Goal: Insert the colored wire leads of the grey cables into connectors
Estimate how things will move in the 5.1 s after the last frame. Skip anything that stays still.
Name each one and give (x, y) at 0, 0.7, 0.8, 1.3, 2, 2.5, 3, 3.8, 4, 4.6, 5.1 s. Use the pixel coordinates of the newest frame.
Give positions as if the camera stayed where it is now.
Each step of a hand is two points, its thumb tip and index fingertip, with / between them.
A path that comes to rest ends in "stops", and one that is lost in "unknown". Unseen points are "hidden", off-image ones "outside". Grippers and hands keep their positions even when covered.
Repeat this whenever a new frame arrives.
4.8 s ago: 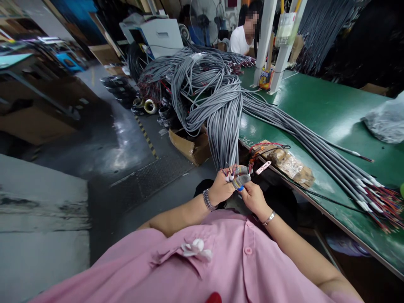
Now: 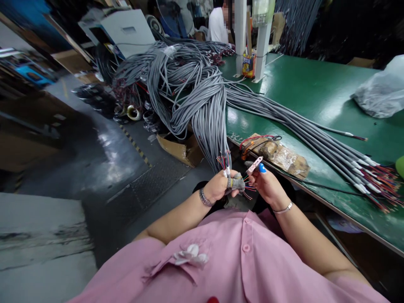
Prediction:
left hand: (245, 184)/(242, 188) (249, 181)/(246, 186) (250, 181)/(246, 187) (247, 182)/(244, 188) (248, 180)/(246, 187) (245, 179)/(244, 186) (248, 179)/(246, 186) (244, 178)/(243, 185) (244, 178)/(244, 184) (244, 178)/(242, 185) (240, 175)/(238, 183)
right hand: (261, 166)/(251, 170) (265, 158)/(254, 162) (266, 158)/(253, 163) (263, 162)/(254, 163) (265, 158)/(253, 162) (264, 160)/(254, 162) (263, 157)/(253, 161) (266, 160)/(254, 164) stops

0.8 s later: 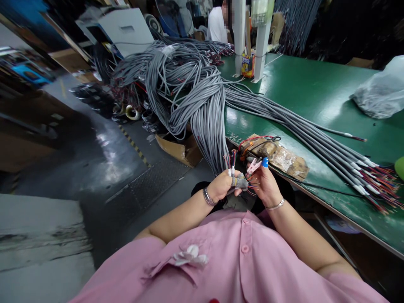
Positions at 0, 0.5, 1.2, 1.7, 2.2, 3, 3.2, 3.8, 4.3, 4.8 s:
left hand: (248, 183)/(245, 188) (245, 184)/(243, 190) (246, 182)/(245, 188) (243, 180)/(243, 188) (246, 181)/(245, 188) (242, 180)/(241, 186) (243, 179)/(242, 186) (242, 180)/(240, 187) (239, 177)/(237, 185) (244, 179)/(241, 189)

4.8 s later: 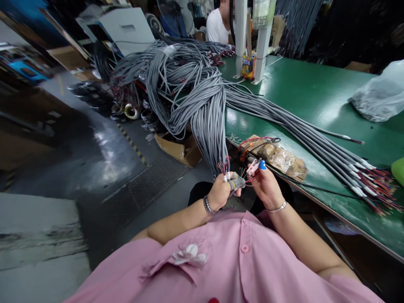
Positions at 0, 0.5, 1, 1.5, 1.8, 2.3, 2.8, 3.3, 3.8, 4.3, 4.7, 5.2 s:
bunch of grey cables with colored wire leads: (230, 178) (229, 179) (227, 178) (229, 178) (230, 179) (230, 179) (230, 185) (233, 190) (227, 184) (228, 184) (226, 183) (223, 179)
left hand: (244, 179)/(241, 189) (242, 180)/(239, 191) (238, 178)/(237, 188) (242, 177)/(241, 185) (243, 178)/(241, 187) (242, 180)/(240, 190) (242, 189)/(237, 199) (243, 196)/(241, 201) (240, 185)/(239, 194) (242, 188)/(241, 196) (239, 183)/(239, 191) (236, 182)/(234, 188)
right hand: (261, 162)/(254, 164) (262, 163)/(253, 167) (260, 163)/(254, 166) (261, 165)/(256, 167) (260, 166)/(255, 165) (265, 164)/(256, 166) (252, 182)/(248, 187) (242, 184)/(243, 189) (246, 187)/(245, 183) (241, 180)/(243, 185) (239, 178)/(241, 182) (261, 173)/(253, 176)

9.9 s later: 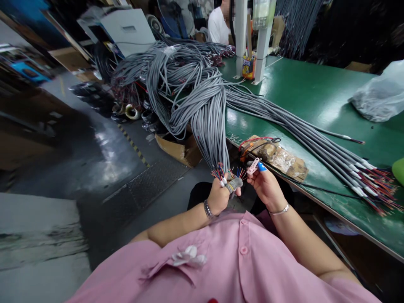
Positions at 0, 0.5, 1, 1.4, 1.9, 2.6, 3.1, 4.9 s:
bunch of grey cables with colored wire leads: (229, 180) (230, 180) (227, 180) (228, 178) (229, 178) (227, 180) (223, 186) (227, 203)
left hand: (240, 180)/(239, 187) (242, 179)/(242, 185) (239, 180)/(238, 186) (240, 177)/(239, 184) (241, 178)/(240, 183) (239, 179)/(237, 187) (236, 183)/(238, 185) (235, 213)/(242, 188)
right hand: (259, 165)/(253, 168) (262, 162)/(254, 166) (265, 162)/(254, 167) (260, 164)/(255, 169) (263, 162)/(252, 167) (268, 164)/(256, 167) (266, 174)/(261, 176) (243, 209)/(238, 199)

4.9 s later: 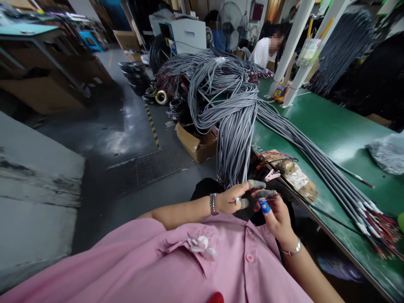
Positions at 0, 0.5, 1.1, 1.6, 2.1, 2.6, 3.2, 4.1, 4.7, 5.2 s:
bunch of grey cables with colored wire leads: (247, 197) (248, 189) (251, 190) (247, 185) (247, 186) (245, 183) (249, 180) (249, 188) stops
left hand: (253, 207)/(264, 188) (259, 194)/(265, 187) (261, 196)/(257, 196) (258, 188)/(254, 194) (255, 190)/(253, 196) (255, 183)/(251, 191) (262, 185)/(256, 191) (257, 193)/(252, 197) (255, 192)/(252, 197) (258, 188)/(252, 196)
right hand: (261, 206)/(258, 197) (258, 196)/(259, 190) (262, 192)/(263, 189) (262, 187)/(262, 190) (260, 184)/(259, 185) (263, 186)/(261, 190) (284, 179)/(270, 182) (262, 185)/(261, 189) stops

